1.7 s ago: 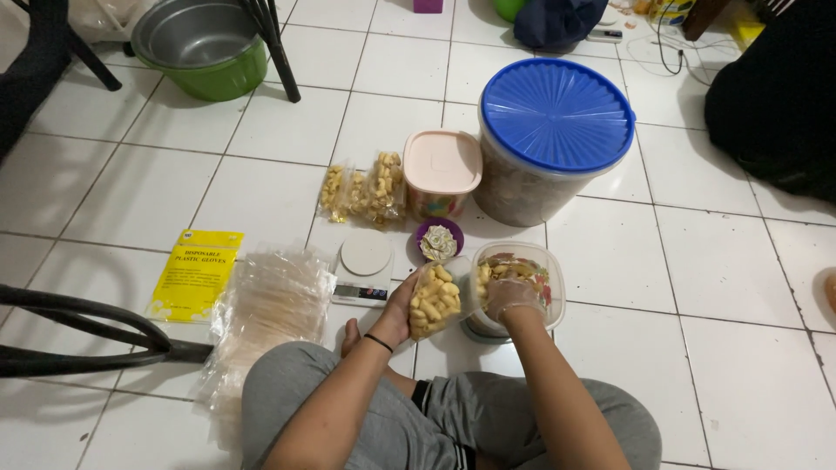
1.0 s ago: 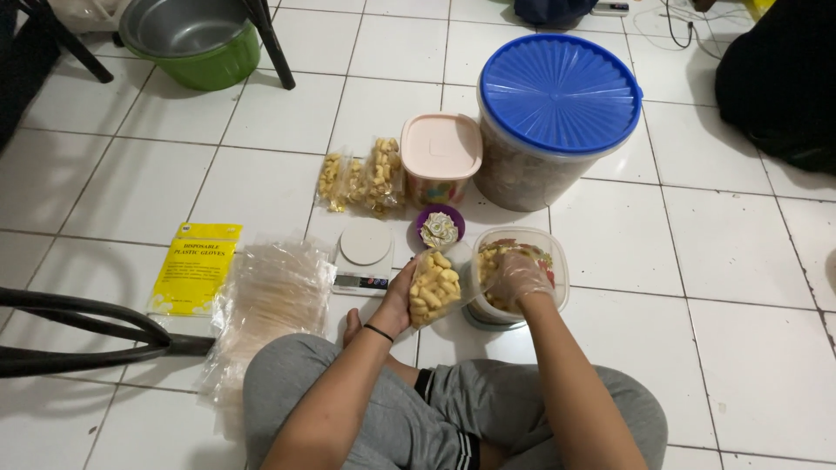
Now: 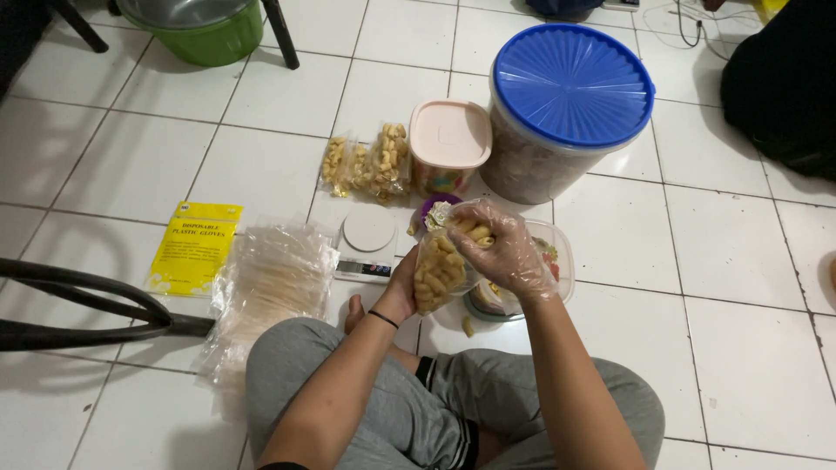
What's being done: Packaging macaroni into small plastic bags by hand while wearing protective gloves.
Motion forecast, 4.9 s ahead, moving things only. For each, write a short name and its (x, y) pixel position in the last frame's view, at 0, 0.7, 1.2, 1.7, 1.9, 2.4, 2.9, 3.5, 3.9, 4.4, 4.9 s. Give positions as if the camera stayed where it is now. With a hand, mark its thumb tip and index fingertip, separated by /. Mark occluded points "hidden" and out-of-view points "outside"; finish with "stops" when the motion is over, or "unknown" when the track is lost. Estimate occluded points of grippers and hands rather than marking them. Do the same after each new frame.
clear plastic bag of macaroni: (438, 270) (439, 272) (431, 252) (338, 205) (342, 206) (355, 213) (371, 211) (386, 224) (380, 213) stops
left hand: (421, 237)/(443, 251) (418, 237)/(441, 250) (410, 234)/(432, 247) (342, 207)/(367, 218) (342, 210)/(367, 220) (343, 211)/(366, 220) (348, 208)/(371, 215) (358, 207)/(381, 214) (354, 205)/(377, 211) stops
right hand: (451, 236)/(453, 219) (423, 242)/(443, 209) (462, 248)/(463, 229) (465, 330)/(467, 331) (450, 328)/(452, 327) (415, 237)/(417, 239) (414, 207)/(411, 206) (391, 188)/(375, 149) (421, 232)/(451, 217) (418, 270)/(441, 249) (425, 272)/(436, 234)

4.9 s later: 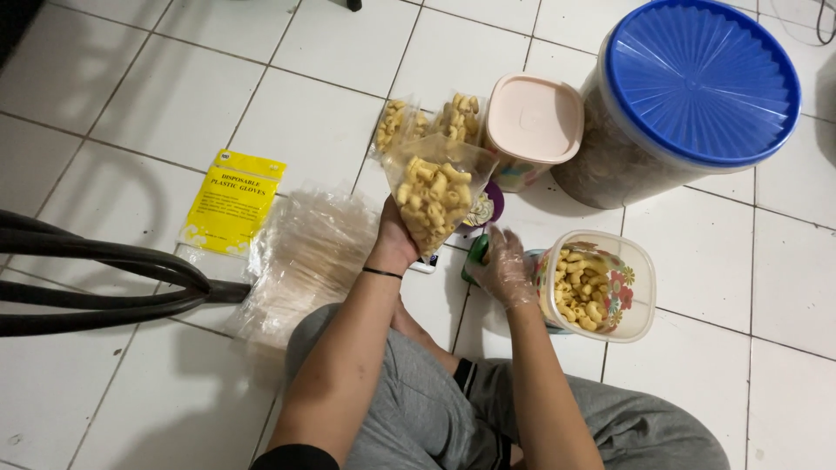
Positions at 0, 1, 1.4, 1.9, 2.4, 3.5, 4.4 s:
clear plastic bag of macaroni: (435, 193) (453, 201) (492, 254) (509, 277) (509, 271) (484, 302) (495, 294)
green tape dispenser: (477, 258) (484, 271) (489, 278) stops
white digital kitchen scale: (425, 260) (425, 260) (425, 260) (422, 241) (420, 241) (439, 269) (439, 269)
left hand: (402, 181)/(425, 187) (409, 181)/(432, 188) (438, 208)/(439, 216) (431, 245)/(402, 221) (439, 223)/(404, 185) (486, 266)/(487, 273) (502, 251)/(488, 274)
right hand: (472, 266)/(490, 226) (438, 253)/(485, 190) (511, 261)/(513, 249) (532, 283)/(530, 287) (538, 278)/(535, 278) (505, 313)/(543, 274) (552, 307)/(561, 288)

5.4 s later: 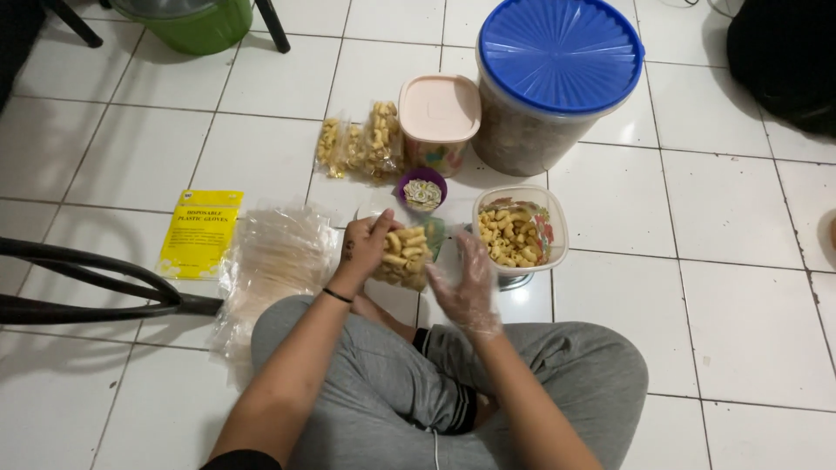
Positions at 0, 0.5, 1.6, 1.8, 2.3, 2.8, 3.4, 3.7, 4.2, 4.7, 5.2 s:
clear plastic bag of macaroni: (406, 253) (402, 252) (410, 207) (398, 200) (368, 217) (363, 211) (364, 212) (371, 221) (389, 207) (388, 200) (384, 207)
left hand: (392, 212)/(401, 228) (393, 219)/(404, 227) (351, 196)/(356, 207) (364, 201)/(361, 207) (343, 195)/(354, 194) (339, 193)/(350, 194) (342, 195)/(351, 195) (355, 197)/(362, 199) (338, 183)/(349, 193) (344, 187)/(352, 199) (349, 191)/(353, 202)
right hand: (427, 259)/(456, 230) (424, 229)/(425, 228) (440, 190)/(437, 196) (425, 179)/(424, 183) (392, 206)/(389, 212) (401, 282)/(390, 259) (401, 277)/(391, 260) (387, 227)/(403, 211) (414, 184)/(412, 186) (406, 174)/(407, 177) (401, 184)/(411, 168)

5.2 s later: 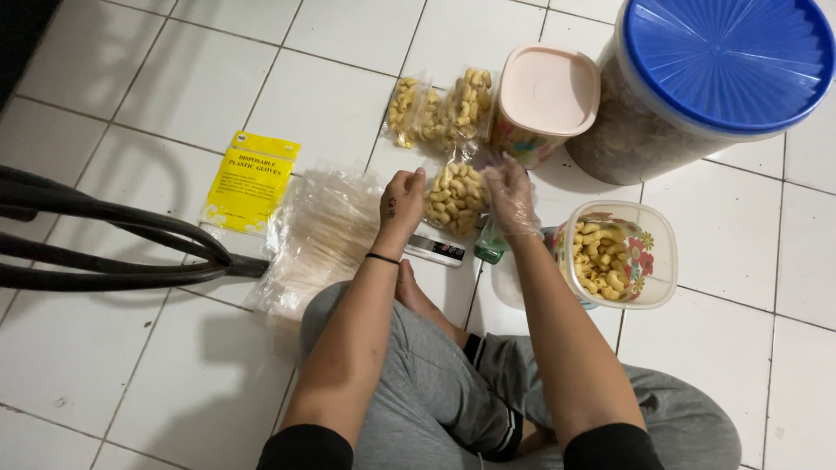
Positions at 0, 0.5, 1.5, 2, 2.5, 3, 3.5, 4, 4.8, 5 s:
clear plastic bag of macaroni: (457, 196) (458, 196) (451, 206) (520, 298) (578, 308) (592, 316) (590, 312) (578, 314) (571, 312) (561, 322)
left hand: (422, 171)/(422, 183) (430, 179)/(429, 190) (443, 179)/(424, 177) (522, 296)/(517, 275) (597, 285)/(575, 285) (607, 274)/(581, 282) (603, 275)/(579, 281) (580, 269)/(573, 278) (581, 262)/(586, 262) (586, 287)/(582, 270)
right hand: (483, 174)/(498, 156) (503, 193)/(516, 176) (474, 201)/(469, 193) (570, 280)/(566, 271) (621, 309)/(635, 271) (628, 300)/(614, 292) (629, 299)/(617, 292) (625, 300)/(625, 292) (616, 303)/(620, 284) (597, 302)/(597, 291)

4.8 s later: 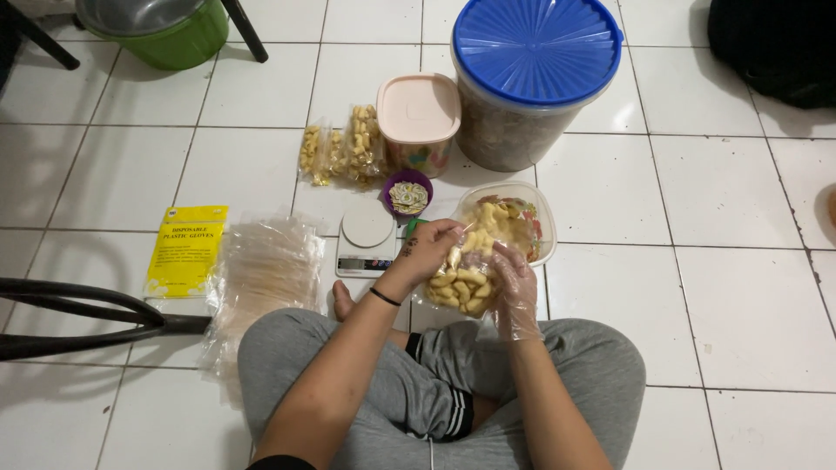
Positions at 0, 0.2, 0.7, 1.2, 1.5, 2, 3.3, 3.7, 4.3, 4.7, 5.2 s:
clear plastic bag of macaroni: (464, 277) (462, 288) (459, 285) (387, 270) (380, 235) (363, 221) (364, 220) (365, 220) (360, 224) (411, 248) (495, 274)
left hand: (458, 233)/(467, 234) (470, 253)/(470, 243) (459, 246)/(458, 253) (373, 241)/(377, 251) (332, 211)/(336, 212) (334, 210)/(336, 211) (349, 224)/(348, 225) (354, 227)/(348, 225) (360, 231)/(328, 217) (403, 265)/(401, 235) (492, 258)/(485, 259)
right hand: (490, 257)/(496, 244) (480, 262)/(483, 256) (503, 247)/(486, 251) (416, 262)/(423, 264) (403, 224)/(403, 228) (380, 206)/(385, 195) (408, 290)/(406, 284) (390, 234)/(405, 209) (378, 212)/(375, 213) (443, 238)/(445, 232) (504, 264)/(519, 243)

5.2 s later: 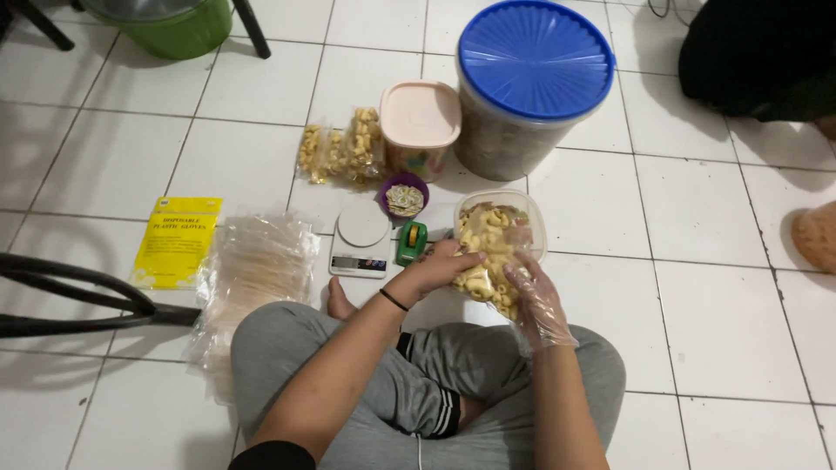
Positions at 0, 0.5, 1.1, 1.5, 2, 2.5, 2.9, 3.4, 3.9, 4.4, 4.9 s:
clear plastic bag of macaroni: (490, 274) (496, 283) (462, 287) (395, 238) (364, 226) (364, 224) (364, 222) (363, 220) (360, 227) (430, 282) (505, 287)
left hand: (490, 258)/(481, 259) (494, 261)/(486, 263) (449, 264)/(460, 261) (357, 220)/(364, 218) (336, 223)/(337, 224) (340, 231)/(343, 237) (343, 236)/(344, 240) (344, 240)/(341, 246) (347, 229)/(330, 220) (418, 273)/(420, 253) (493, 278)/(486, 257)
right hand: (502, 264)/(515, 245) (515, 278)/(528, 255) (497, 275)/(506, 262) (418, 222)/(421, 216) (375, 201)/(392, 187) (407, 276)/(409, 270) (401, 280)/(400, 277) (387, 236)/(412, 219) (377, 220)/(379, 219) (470, 248)/(470, 248) (537, 281)/(522, 262)

